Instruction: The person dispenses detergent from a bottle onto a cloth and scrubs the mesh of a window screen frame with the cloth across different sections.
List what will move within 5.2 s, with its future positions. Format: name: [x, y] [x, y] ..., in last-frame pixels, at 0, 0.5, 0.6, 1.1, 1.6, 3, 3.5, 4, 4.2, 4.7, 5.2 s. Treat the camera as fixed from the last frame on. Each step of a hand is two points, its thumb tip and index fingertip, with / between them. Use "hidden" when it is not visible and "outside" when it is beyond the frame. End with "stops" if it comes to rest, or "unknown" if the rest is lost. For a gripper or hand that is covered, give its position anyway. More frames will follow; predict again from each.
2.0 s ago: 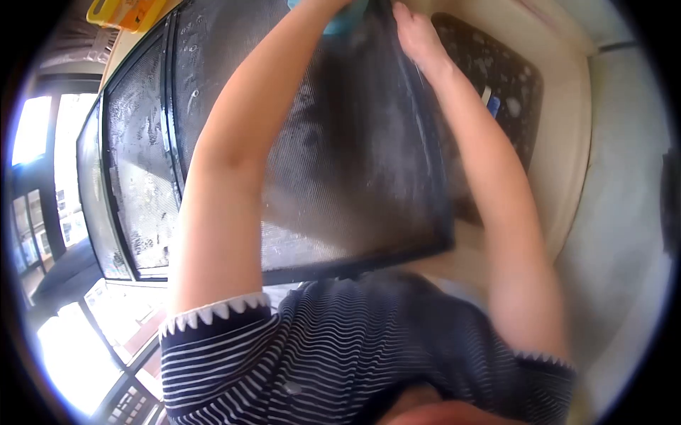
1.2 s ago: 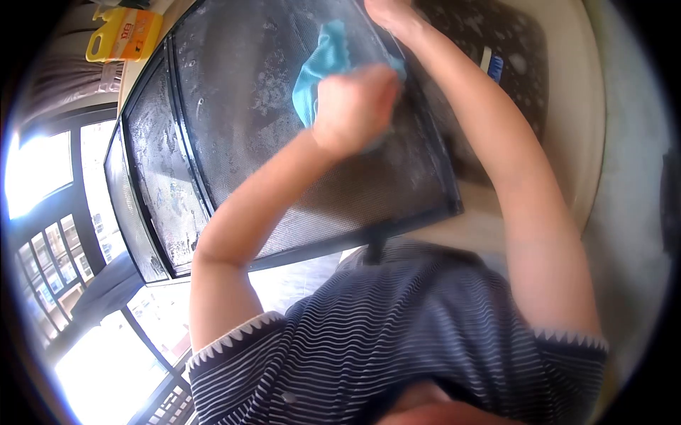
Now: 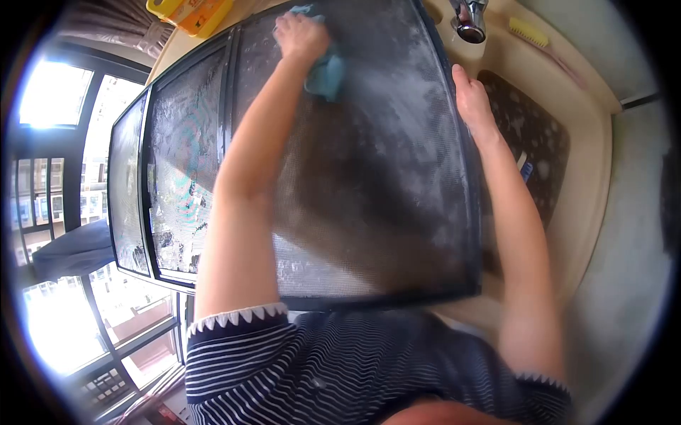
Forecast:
light blue cloth: [322, 64] [334, 64] [335, 63] [332, 55] [366, 52] [272, 60] [293, 104] [269, 142] [330, 135] [256, 147] [303, 52]
dark-framed mesh window screen: [279, 165] [279, 158] [288, 154] [292, 154] [283, 157] [263, 168] [250, 181] [214, 211] [214, 211] [232, 190] [237, 176]
left hand: [324, 33]/[308, 19] [317, 14]/[302, 0] [317, 8]/[306, 4] [313, 5]/[310, 3] outside [260, 30]/[254, 32] [258, 75]/[273, 53] [216, 143]/[219, 106] [134, 215]/[129, 201] [166, 279]/[167, 268] [180, 278]/[175, 266]
right hand: [454, 65]/[446, 84] [455, 64]/[449, 85] [455, 64]/[451, 88] [455, 65]/[449, 87] [455, 63]/[452, 87] [456, 65]/[447, 80] [445, 61]/[451, 61] [304, 112]/[295, 109] [362, 85]/[354, 82] [261, 149]/[254, 143] [309, 70]/[307, 56]

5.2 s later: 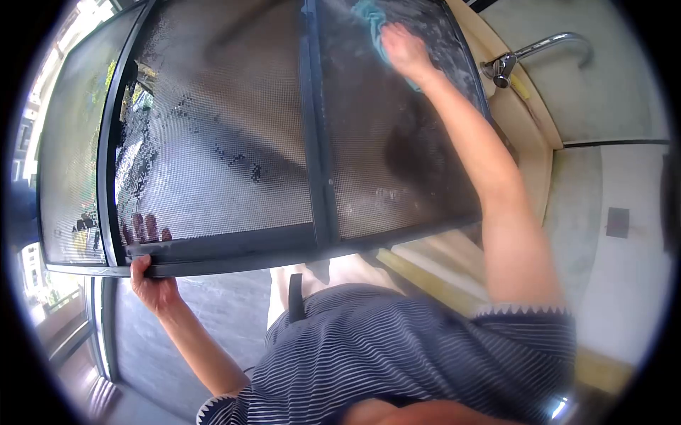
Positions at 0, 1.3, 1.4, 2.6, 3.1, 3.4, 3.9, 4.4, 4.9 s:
light blue cloth: [379, 32] [394, 64] [404, 93] [420, 33] [393, 45] [369, 97] [414, 78] [423, 74] [449, 75]
dark-framed mesh window screen: [245, 127] [252, 133] [253, 134] [251, 138] [255, 144] [253, 151] [252, 145] stops
left hand: [142, 261]/[134, 242] [145, 268]/[133, 244] [146, 268]/[133, 239] [142, 264]/[136, 253] [137, 266]/[135, 267] [136, 266]/[133, 267] [136, 264]/[134, 262] [135, 263]/[133, 256] [139, 264]/[133, 264]
right hand: [378, 49]/[375, 36] [382, 77]/[377, 74] [409, 70]/[405, 63] [418, 32]/[429, 26] [402, 43]/[408, 35] [363, 131]/[363, 118] [415, 74]/[415, 63] [421, 103]/[414, 87] [446, 107]/[445, 89]

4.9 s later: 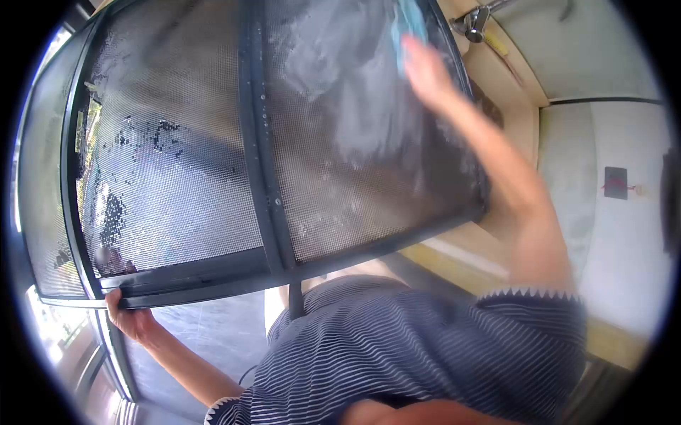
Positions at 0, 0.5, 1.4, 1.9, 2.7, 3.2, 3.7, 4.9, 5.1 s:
light blue cloth: [408, 32] [415, 36] [451, 92] [411, 113] [425, 139] [418, 150] [385, 123] [320, 95] outside
dark-framed mesh window screen: [204, 140] [208, 139] [229, 137] [228, 139] [198, 172] [172, 200] [154, 144] [202, 103] [206, 109]
left hand: [115, 289]/[110, 290] [114, 288]/[111, 295] [117, 289]/[110, 266] [132, 302]/[114, 259] [131, 329]/[106, 266] [77, 336]/[65, 302] [44, 251]/[39, 203] [51, 230]/[50, 219] [48, 233]/[49, 218]
right hand: [408, 67]/[406, 47] [413, 70]/[412, 51] [448, 118]/[450, 100] [412, 148]/[407, 119] [420, 177]/[418, 149] [417, 180]/[409, 154] [381, 150]/[367, 116] [330, 114]/[300, 74] outside

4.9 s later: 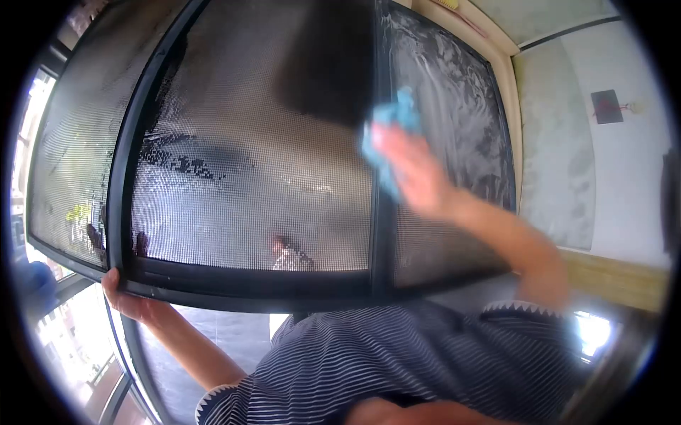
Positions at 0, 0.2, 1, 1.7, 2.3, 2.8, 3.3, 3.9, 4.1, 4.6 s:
light blue cloth: [392, 133] [386, 18] [393, 17] [389, 155] [424, 206] [437, 228] [446, 209] [464, 182] [504, 165] [485, 187]
dark-framed mesh window screen: [271, 138] [276, 143] [274, 148] [275, 191] [286, 205] [306, 207] [308, 196] [308, 192] [310, 194] [315, 196]
left hand: [114, 269]/[111, 258] [114, 273]/[113, 257] [119, 276]/[119, 252] [115, 295]/[115, 291] [125, 298]/[126, 289] [144, 312]/[147, 308] [142, 313]/[145, 299] [141, 313]/[143, 296] [144, 316]/[146, 301] [148, 313]/[150, 305]
right hand: [397, 146]/[378, 118] [387, 24]/[380, 11] [393, 17]/[391, 14] [398, 165]/[401, 154] [416, 231]/[416, 213] [434, 248]/[435, 230] [448, 224]/[449, 207] [478, 208]/[479, 195] [486, 182]/[488, 173] [467, 205]/[468, 194]

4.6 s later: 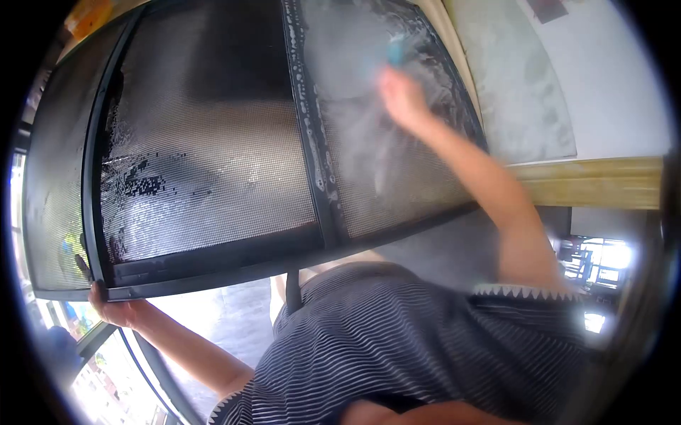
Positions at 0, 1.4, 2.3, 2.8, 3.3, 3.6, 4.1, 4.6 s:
light blue cloth: [395, 53] [435, 102] [214, 104] [148, 117] [150, 34] [161, 10] outside outside
dark-framed mesh window screen: [223, 133] [226, 130] [178, 162] [133, 183] [137, 157] [138, 150] [151, 150] [150, 147]
left hand: [92, 286]/[92, 276] [94, 280]/[93, 265] [104, 286]/[88, 256] [110, 293]/[101, 257] [117, 292]/[116, 266] [111, 294]/[107, 261] [122, 293]/[122, 270] [112, 289]/[110, 260]
right hand: [383, 80]/[379, 69] [443, 115]/[440, 106] [222, 165]/[207, 144] [166, 124]/[154, 116] [156, 51]/[151, 46] [168, 15]/[163, 13] outside outside

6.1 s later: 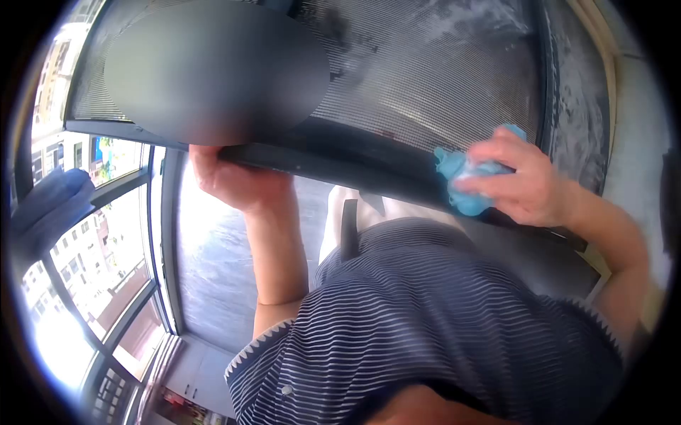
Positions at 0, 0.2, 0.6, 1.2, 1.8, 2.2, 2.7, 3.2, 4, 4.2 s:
light blue cloth: [473, 175] [306, 136] outside outside outside outside outside outside [286, 83] [267, 88]
dark-framed mesh window screen: [388, 69] [378, 55] [378, 60] [393, 43] [392, 17] [371, 19] [365, 11] [346, 7] [300, 45] [294, 47]
left hand: [214, 130]/[229, 112] [224, 127]/[236, 113] [233, 136]/[227, 83] [236, 135]/[228, 74] [232, 134]/[249, 75] [219, 126]/[232, 79] [240, 136]/[244, 79] [241, 138]/[234, 75] [186, 138]/[219, 74] [178, 140]/[218, 69]
right hand: [469, 194]/[453, 180] [339, 145]/[321, 142] outside outside [330, 65]/[314, 39] outside outside [317, 10]/[308, 0] [318, 147]/[290, 130] [309, 147]/[284, 141]

